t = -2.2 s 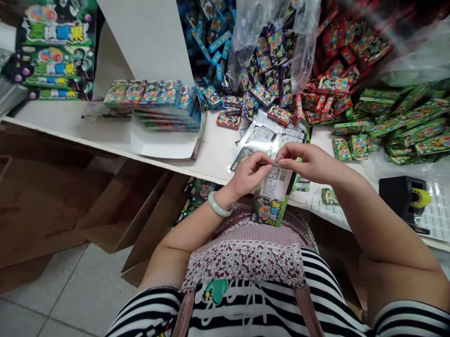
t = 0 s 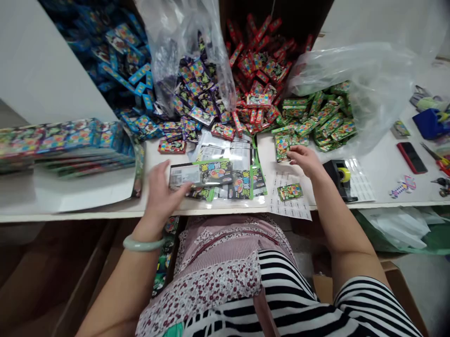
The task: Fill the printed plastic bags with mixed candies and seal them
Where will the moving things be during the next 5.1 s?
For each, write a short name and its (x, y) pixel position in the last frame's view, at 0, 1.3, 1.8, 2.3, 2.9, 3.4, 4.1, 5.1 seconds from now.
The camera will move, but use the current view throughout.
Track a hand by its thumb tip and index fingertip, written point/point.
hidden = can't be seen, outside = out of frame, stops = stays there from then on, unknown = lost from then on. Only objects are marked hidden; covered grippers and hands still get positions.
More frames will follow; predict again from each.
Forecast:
printed green and black plastic bag: (200, 174) (208, 182) (211, 187) (206, 181) (207, 182) (208, 181) (196, 182) (189, 184)
green candy pack: (283, 148) (244, 182) (247, 179) hidden hidden hidden hidden hidden
red candy pack: hidden hidden hidden hidden hidden (256, 117) (269, 132) (239, 165)
left hand: (195, 184)/(175, 161) (211, 197)/(205, 162) (215, 204)/(214, 169) (214, 199)/(206, 165) (214, 200)/(204, 167) (210, 197)/(200, 164) (203, 197)/(191, 165) (200, 202)/(183, 168)
right hand: (284, 153)/(289, 151) (246, 189)/(230, 171) (247, 191)/(228, 174) (229, 183)/(223, 169) (226, 178)/(221, 176) (251, 118)/(258, 111) (268, 137)/(271, 138) (237, 178)/(231, 155)

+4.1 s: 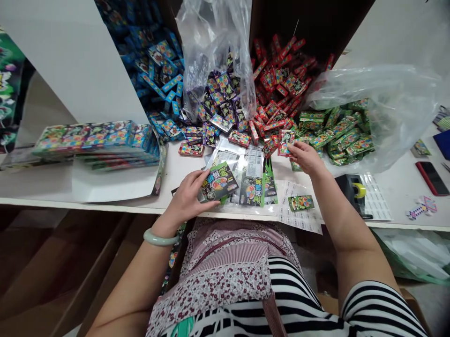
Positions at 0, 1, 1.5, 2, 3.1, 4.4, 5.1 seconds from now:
printed green and black plastic bag: (213, 185) (207, 187) (221, 194) (214, 189) (190, 178) (204, 189) (206, 192)
red candy pack: (285, 142) (254, 172) (249, 189) hidden hidden hidden hidden
purple candy pack: hidden hidden hidden hidden (223, 136) (232, 178) (234, 184)
left hand: (218, 200)/(211, 168) (214, 204)/(204, 171) (223, 213)/(221, 178) (220, 207)/(212, 173) (201, 196)/(179, 163) (211, 208)/(200, 174) (211, 211)/(201, 177)
right hand: (285, 147)/(287, 148) (251, 184)/(248, 162) (251, 199)/(232, 181) (237, 184)/(230, 168) (221, 140)/(224, 118) (236, 193)/(224, 159) (236, 196)/(223, 174)

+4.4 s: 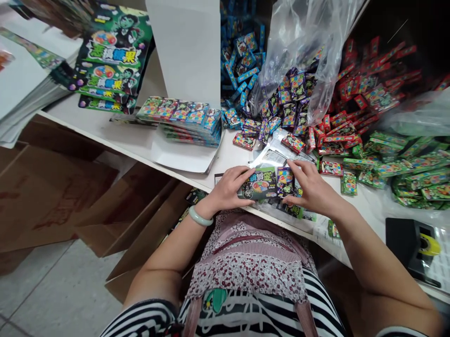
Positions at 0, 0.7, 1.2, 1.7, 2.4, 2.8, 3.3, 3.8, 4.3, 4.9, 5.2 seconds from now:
printed green and black plastic bag: (255, 183) (255, 187) (250, 184) (255, 186) (260, 186) (252, 183) (234, 178) (232, 180) (228, 176) (247, 187) (254, 190)
purple candy pack: (285, 182) (285, 188) (284, 192) (296, 177) (290, 188) hidden hidden hidden hidden hidden hidden
blue candy pack: hidden hidden hidden hidden hidden hidden hidden (229, 118) (278, 143) (287, 175) (292, 189)
left hand: (254, 203)/(257, 169) (253, 205)/(257, 171) (250, 200)/(252, 168) (251, 206)/(255, 170) (257, 206)/(261, 169) (255, 202)/(255, 167) (238, 198)/(228, 161) (236, 201)/(224, 163) (234, 194)/(224, 160) (248, 204)/(247, 171) (253, 210)/(257, 176)
right hand: (283, 197)/(284, 160) (284, 200)/(278, 175) (288, 206)/(273, 179) (297, 194)/(287, 164) (280, 201)/(275, 165) (274, 182)/(266, 166) (277, 124)/(274, 122) (230, 127)/(229, 117) (279, 151)/(286, 148) (286, 186)/(283, 161) (292, 200)/(285, 173)

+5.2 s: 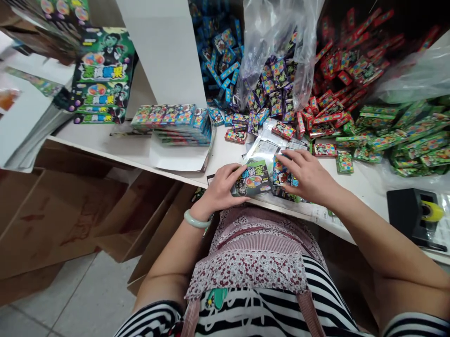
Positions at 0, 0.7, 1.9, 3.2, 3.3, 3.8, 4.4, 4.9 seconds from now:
printed green and black plastic bag: (247, 178) (255, 182) (273, 199) (274, 200) (274, 201) (271, 200) (273, 192) (280, 198)
blue candy pack: (283, 172) (287, 181) hidden hidden hidden hidden hidden hidden
left hand: (250, 198)/(248, 164) (256, 205)/(257, 169) (268, 183)/(264, 169) (274, 172)/(269, 170) (274, 173)/(270, 170) (270, 175)/(268, 176) (266, 171)/(264, 167) (274, 175)/(270, 170)
right hand: (285, 183)/(274, 157) (280, 197)/(267, 166) (288, 180)/(285, 167) (284, 173)/(289, 174) (283, 174)/(288, 175) (282, 177)/(286, 179) (340, 177)/(336, 171) (356, 195)/(355, 194)

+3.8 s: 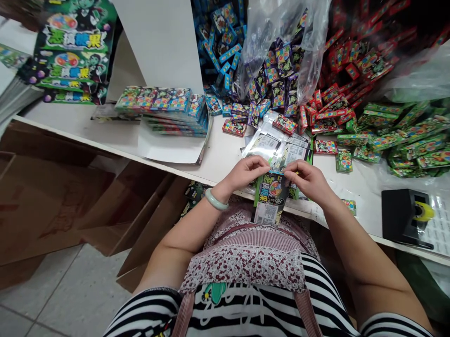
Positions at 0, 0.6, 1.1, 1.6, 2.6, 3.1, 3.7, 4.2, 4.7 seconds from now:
printed green and black plastic bag: (270, 198) (272, 189) (278, 195) (278, 196) (276, 197) (225, 137) (152, 93) stops
left hand: (270, 171)/(267, 172) (265, 168)/(263, 163) (273, 172)/(269, 166) (276, 173)/(271, 168) (281, 174)/(274, 170) (205, 157)/(205, 139) (162, 118)/(155, 95) (284, 187)/(282, 165) (283, 186)/(282, 158)
right hand: (282, 174)/(285, 176) (340, 176)/(336, 170) (351, 194)/(350, 193) (364, 188)/(366, 190) (280, 169)/(282, 164) (294, 159)/(292, 158) (287, 161)/(287, 161) (284, 161)/(287, 144) (289, 155)/(294, 146)

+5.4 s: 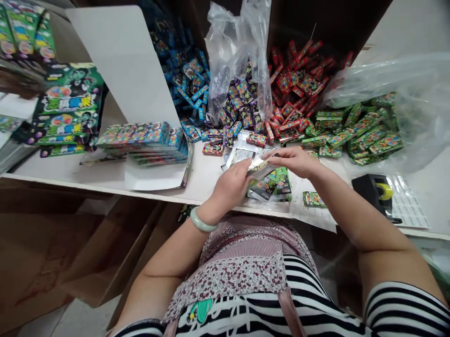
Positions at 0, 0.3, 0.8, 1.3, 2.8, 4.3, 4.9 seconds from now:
printed green and black plastic bag: (259, 171) (239, 169) (256, 175) (256, 196) (253, 208) stops
left hand: (250, 176)/(254, 162) (235, 169)/(232, 161) (247, 193)/(248, 187) (245, 185)/(241, 169) (247, 183)/(249, 179) (250, 183)/(250, 187) (248, 189)/(248, 187)
right hand: (266, 162)/(263, 163) (263, 167)/(265, 147) (263, 182)/(269, 179) (266, 197)/(270, 184) (267, 182)/(267, 180) (263, 184)/(267, 186) (263, 189)/(262, 187)

